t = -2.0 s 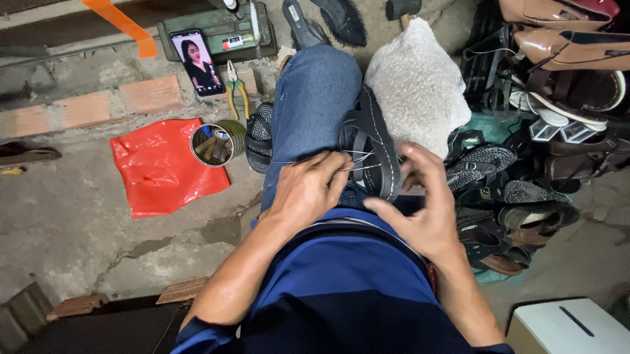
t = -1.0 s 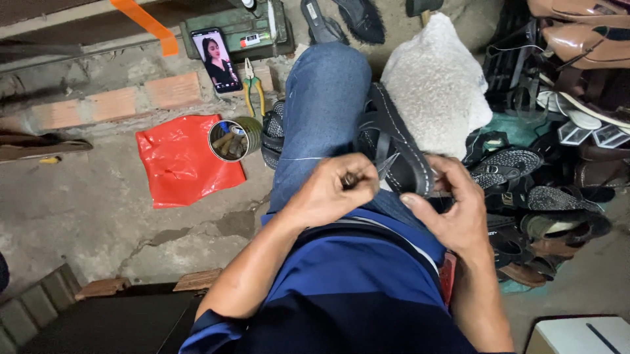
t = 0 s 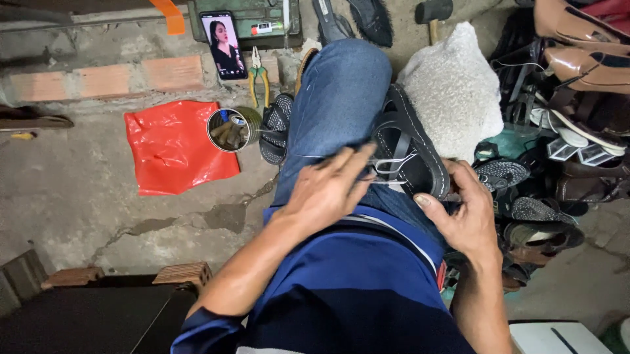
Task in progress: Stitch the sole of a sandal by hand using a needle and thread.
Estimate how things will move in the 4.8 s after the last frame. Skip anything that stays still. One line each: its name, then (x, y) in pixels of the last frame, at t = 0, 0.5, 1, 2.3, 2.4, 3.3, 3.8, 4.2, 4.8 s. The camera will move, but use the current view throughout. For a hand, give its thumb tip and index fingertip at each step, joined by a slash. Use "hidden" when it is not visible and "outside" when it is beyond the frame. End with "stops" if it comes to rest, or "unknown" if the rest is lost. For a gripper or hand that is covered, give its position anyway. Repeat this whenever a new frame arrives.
black sandal with white stitching: (409, 146) (401, 145) (400, 145) (422, 151) (427, 156) (423, 148) (423, 148) (415, 148) (404, 141)
stitching awl needle: (380, 182) (372, 193) (379, 196) (410, 193) (410, 184) (436, 167) (435, 169) (422, 163) (399, 153)
white thread: (389, 164) (470, 174) (317, 161) (316, 163) (325, 163) (366, 148) (366, 148) (366, 148) (392, 154)
left hand: (366, 178)/(373, 148) (377, 194)/(402, 169) (383, 199)/(408, 168) (404, 200)/(426, 182) (395, 186)/(416, 168) (403, 191)/(436, 167) (402, 193)/(435, 167) (400, 180)/(426, 162) (389, 156)/(399, 155)
right hand: (411, 195)/(430, 168) (526, 171)/(525, 196) (429, 167)/(430, 164) (456, 197)/(456, 203) (467, 194)/(463, 204) (461, 179)/(453, 188) (461, 180)/(454, 188) (438, 186)/(447, 184) (403, 195)/(424, 186)

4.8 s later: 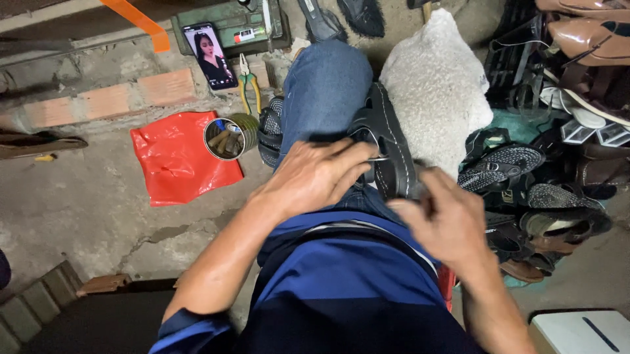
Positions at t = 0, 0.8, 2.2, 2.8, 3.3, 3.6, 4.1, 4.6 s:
black sandal with white stitching: (386, 143) (378, 141) (373, 150) (379, 146) (379, 146) (380, 145) (370, 146) (377, 146)
stitching awl needle: (374, 159) hidden (321, 175) (363, 179) (350, 184) (379, 189) (367, 212) (381, 183)
white thread: (370, 160) (411, 167) (356, 154) (368, 162) (366, 157) (356, 145) (357, 153) (376, 147)
left hand: (363, 163)/(375, 161) (373, 163)/(361, 169) (330, 180)/(316, 192) (363, 176)/(357, 172) (360, 178)/(365, 176) (367, 174)/(377, 175) (367, 204)/(351, 216) (370, 159)/(375, 151)
right hand: (388, 200)/(411, 188) (421, 187)/(416, 182) (431, 229)/(418, 231) (378, 205)/(413, 155) (378, 207)/(409, 153) (380, 208)/(411, 155) (375, 212)/(399, 166) (380, 209)/(406, 160)

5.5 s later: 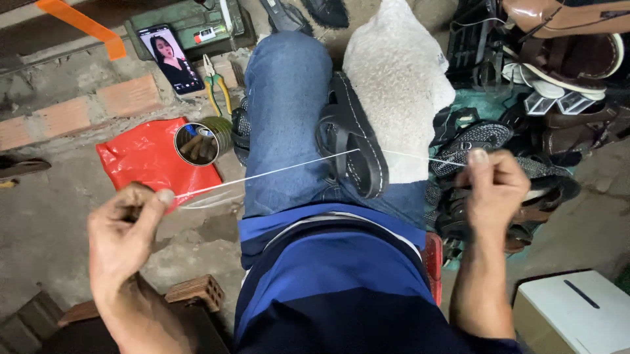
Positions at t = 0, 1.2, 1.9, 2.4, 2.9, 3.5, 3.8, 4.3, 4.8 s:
black sandal with white stitching: (352, 138) (362, 133) (373, 129) (374, 129) (375, 127) (364, 134) (356, 136) stops
stitching awl needle: (187, 206) (373, 198) (386, 158) (384, 154) (384, 152) (371, 173) (364, 168) (354, 161) (342, 165)
white thread: (315, 161) (275, 172) (313, 151) (313, 151) (313, 151) (313, 151) (417, 153) (388, 164) (394, 157)
left hand: (167, 194)/(155, 219) (356, 187)/(377, 166) (358, 184)/(376, 169) (360, 171)/(386, 160) (358, 173)/(388, 156) (361, 169)/(380, 157) (338, 172)/(354, 154) (342, 171)/(347, 168) (340, 170)/(351, 165)
right hand: (477, 151)/(472, 173) (381, 195)/(405, 185) (424, 161)/(418, 168) (422, 163)/(416, 170) (417, 167)/(415, 172) (375, 175)/(400, 181) (440, 153)/(439, 152) (404, 195)/(395, 189) (386, 173)/(380, 153)

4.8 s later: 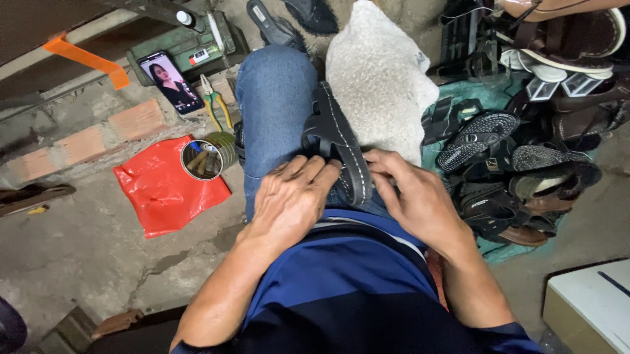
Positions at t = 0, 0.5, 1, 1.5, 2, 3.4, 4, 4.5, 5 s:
black sandal with white stitching: (337, 143) (325, 144) (330, 148) (334, 147) (335, 146) (340, 146) (338, 144) (344, 142) (357, 134)
stitching awl needle: (329, 172) (317, 176) (298, 185) (332, 185) (331, 187) (340, 196) (337, 206) (356, 209) (370, 180)
white thread: (368, 162) (357, 167) (321, 172) (325, 161) (336, 175) (277, 163) (390, 176) (278, 174) (281, 163)
left hand: (326, 177)/(338, 171) (330, 187)/(304, 186) (306, 188)/(283, 197) (321, 177)/(333, 171) (324, 183)/(307, 205) (326, 186)/(334, 175) (334, 194)/(350, 185) (339, 195)/(358, 188) (354, 194)/(367, 167)
right hand: (373, 176)/(365, 157) (375, 176)/(370, 152) (387, 192)/(369, 194) (341, 210)/(362, 159) (346, 207)/(363, 177) (372, 169)/(376, 171) (425, 174)/(412, 200) (362, 207)/(385, 191) (392, 183)/(406, 191)

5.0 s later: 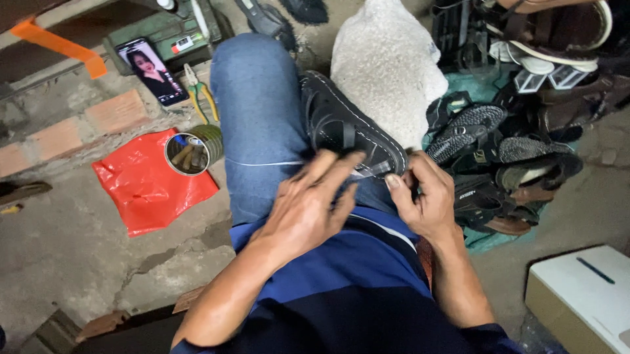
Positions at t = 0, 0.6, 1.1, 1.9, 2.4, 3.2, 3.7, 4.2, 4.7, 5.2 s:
black sandal with white stitching: (350, 126) (354, 125) (353, 125) (346, 122) (331, 133) (325, 135) (319, 137) (319, 137) (332, 136) (341, 132)
stitching awl needle: (366, 172) (371, 149) (370, 149) hidden hidden hidden (252, 177) (288, 182) (336, 198) (329, 181)
white thread: (271, 164) (271, 164) (271, 164) (271, 164) (271, 164) (234, 161) (286, 166) (312, 165) (334, 175) (350, 163)
left hand: (350, 187)/(363, 159) (346, 176)/(366, 161) (345, 177)/(369, 162) (355, 170)/(371, 156) (321, 173)/(333, 168) (334, 169)/(330, 171) (271, 186)/(237, 194) (305, 182)/(302, 191) (333, 196)/(323, 208) (347, 179)/(346, 176)
right hand: (387, 175)/(400, 182) (400, 164)/(403, 173) (400, 164)/(401, 171) (370, 169)/(391, 176) (389, 144)/(399, 118) (364, 169)/(359, 153) (366, 168)/(357, 163) (414, 221)/(399, 214) (344, 197)/(371, 174) (357, 190)/(386, 183)

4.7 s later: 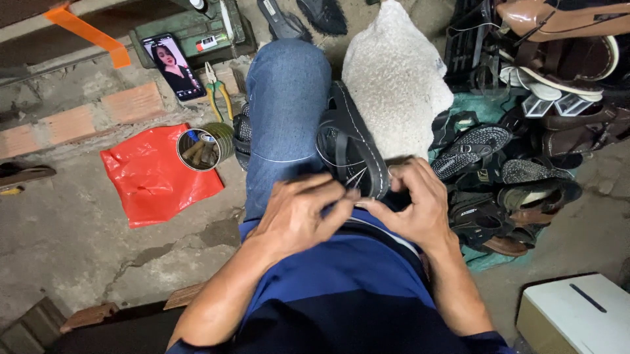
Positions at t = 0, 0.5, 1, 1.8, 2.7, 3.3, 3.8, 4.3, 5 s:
black sandal with white stitching: (351, 141) (360, 138) (361, 140) (354, 139) (360, 138) (380, 139) (402, 164) (419, 181) (412, 171)
stitching awl needle: (354, 200) (347, 184) (151, 159) (352, 190) (360, 191) (373, 152) (408, 192) (442, 212) (409, 223)
white thread: (354, 177) (365, 169) (278, 161) (403, 151) (283, 164) (296, 172) stops
left hand: (352, 197)/(341, 209) (365, 183)/(364, 180) (166, 167)/(156, 174) (348, 187)/(351, 165) (368, 190)/(374, 183) (354, 175)/(370, 152) (397, 217)/(409, 190) (427, 234)/(443, 208) (394, 246)/(403, 214)
right hand: (359, 201)/(387, 181) (372, 195)/(400, 190) (371, 200)/(404, 191) (448, 147)/(460, 134) (369, 198)/(397, 178) (422, 179)/(424, 185) (455, 203)/(445, 208) (469, 220)/(457, 226) (457, 214)/(448, 215)

